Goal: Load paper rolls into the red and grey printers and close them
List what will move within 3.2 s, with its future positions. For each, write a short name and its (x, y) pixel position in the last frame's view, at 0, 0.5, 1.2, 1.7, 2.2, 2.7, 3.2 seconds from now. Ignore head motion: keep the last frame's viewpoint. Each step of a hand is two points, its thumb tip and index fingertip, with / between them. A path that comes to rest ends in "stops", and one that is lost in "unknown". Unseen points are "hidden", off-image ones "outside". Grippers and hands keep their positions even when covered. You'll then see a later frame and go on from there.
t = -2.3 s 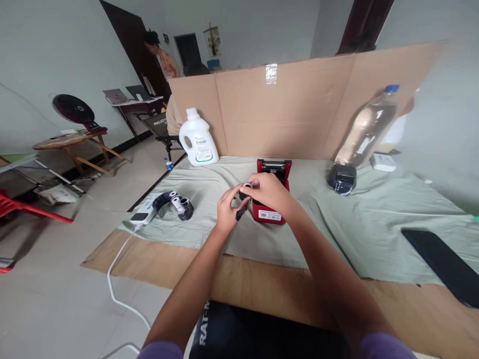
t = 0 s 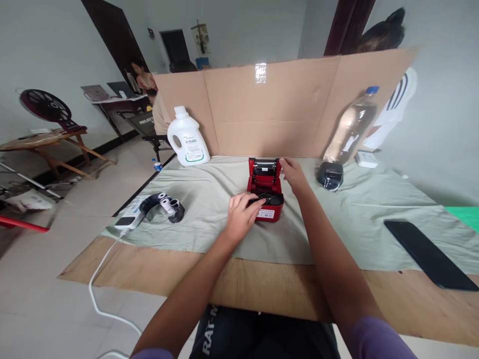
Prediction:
left hand: (259, 207)/(265, 200) (260, 208)/(267, 203) (254, 200)/(250, 184) (260, 203)/(265, 200) (258, 202)/(263, 201) (249, 195)/(249, 182) (248, 195)/(251, 186)
right hand: (282, 159)/(277, 163) (278, 186)/(277, 175) (282, 184)/(281, 173) (284, 170)/(280, 164) (281, 179)/(281, 179) (279, 188)/(279, 175) (281, 187)/(277, 176)

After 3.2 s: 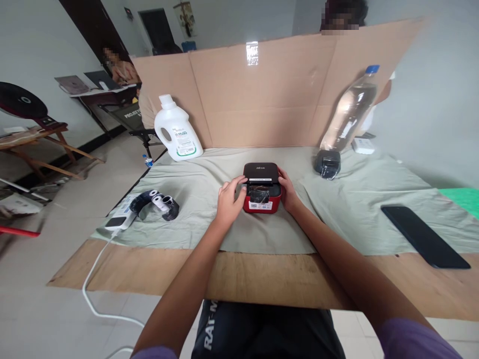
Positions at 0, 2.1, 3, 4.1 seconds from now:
red label printer: (262, 188) (188, 160) stops
small dark grey printer: (326, 164) (326, 164) (328, 162) (258, 176)
left hand: (244, 187)/(247, 178) (177, 155)/(177, 156) (272, 220)/(271, 204) (283, 253)/(287, 227)
right hand: (278, 178)/(273, 167) (191, 169)/(193, 150) (320, 163)/(343, 155) (249, 184)/(271, 165)

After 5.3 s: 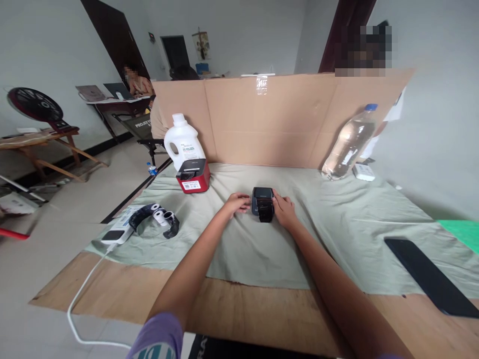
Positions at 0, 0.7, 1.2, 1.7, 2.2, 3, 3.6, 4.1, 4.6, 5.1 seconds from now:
thick black paper roll with white ends: hidden hidden hidden hidden (264, 195) (261, 187) (236, 187) (242, 183) stops
left hand: (252, 198)/(250, 197) (245, 203)/(254, 197) (243, 203)/(254, 198) (244, 203)/(253, 196) (245, 203)/(253, 195) (245, 203)/(254, 197) (239, 188)/(243, 177) (240, 181)/(243, 185) (241, 186)/(244, 180) (241, 192)/(244, 173)
right hand: (273, 198)/(271, 189) (273, 199)/(274, 190) (273, 199)/(272, 193) (274, 197)/(271, 189) (272, 186)/(270, 184) (266, 185)/(265, 181) (240, 179)/(244, 188) (244, 184)/(246, 183) stops

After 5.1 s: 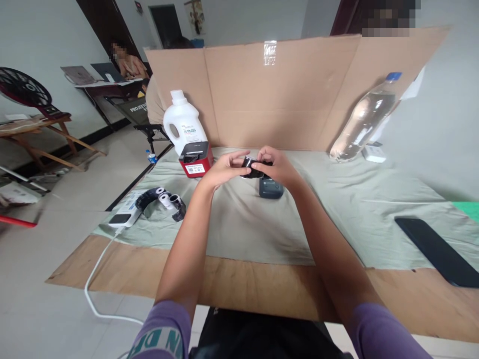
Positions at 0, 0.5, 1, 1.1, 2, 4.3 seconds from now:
thick black paper roll with white ends: (253, 167) (251, 165) (253, 165) (253, 163) (248, 164) (187, 184)
thin black paper roll: (177, 204) (177, 204) (177, 204) (177, 204) (177, 204) (243, 168)
left hand: (253, 172)/(254, 154) (255, 171)/(252, 158) (251, 186)/(257, 153) (253, 180)/(258, 155) (247, 165)/(252, 158) (233, 161)/(240, 168)
right hand: (255, 166)/(261, 164) (253, 167)/(257, 166) (255, 165)/(262, 168) (256, 163)/(265, 167) (256, 167)/(247, 153) (240, 169)/(248, 167)

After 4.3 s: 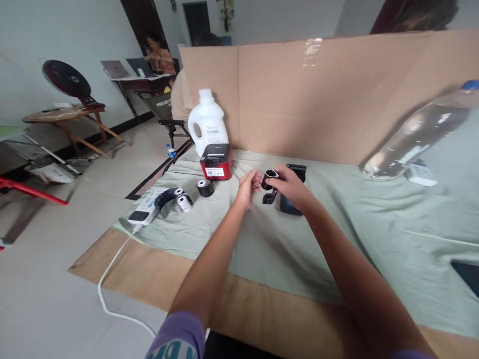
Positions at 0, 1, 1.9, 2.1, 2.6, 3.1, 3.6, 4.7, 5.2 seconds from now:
thin black paper roll: (270, 181) (296, 183) (290, 188) (291, 188) (297, 186) stops
left hand: (257, 170)/(264, 178) (294, 193)/(286, 178) (290, 199)/(282, 183) (288, 202)/(283, 186) (290, 198)/(285, 185) (291, 203)/(295, 196) (291, 204)/(295, 196) (292, 204)/(295, 195) (296, 209)/(296, 202)
right hand: (267, 181)/(275, 179) (297, 185)/(295, 182) (295, 192)/(293, 186) (295, 191)/(294, 186) (303, 190)/(299, 182) (303, 190)/(299, 184) (300, 190)/(298, 184) (300, 184)/(297, 180) (297, 179)/(302, 162)

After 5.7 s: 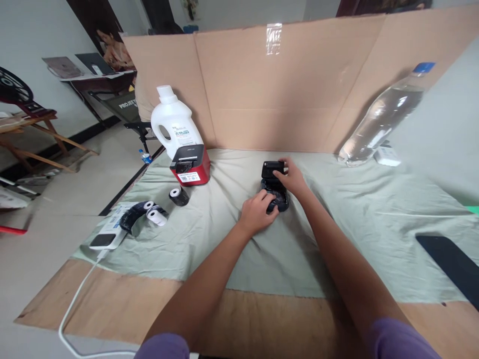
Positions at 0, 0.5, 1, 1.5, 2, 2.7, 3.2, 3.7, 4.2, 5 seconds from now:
small dark grey printer: (275, 192) (274, 194) (275, 194) (275, 195) (276, 194) (275, 195) (276, 194) (276, 195) (274, 195) (319, 176)
left hand: (276, 206)/(275, 201) (272, 207)/(275, 202) (272, 205)/(275, 201) (266, 194)/(265, 179) (263, 195)/(267, 181) (264, 199)/(267, 183) (265, 199)/(268, 184) (272, 202)/(270, 185) (272, 199)/(268, 185) (319, 195)/(310, 167)
right hand: (276, 173)/(278, 162) (280, 186)/(279, 183) (278, 186)/(276, 177) (278, 187)/(276, 178) (279, 186)/(276, 177) (279, 186)/(279, 177) (280, 187)/(279, 178) (283, 186)/(279, 180) (285, 192)/(281, 181) (314, 179)/(327, 164)

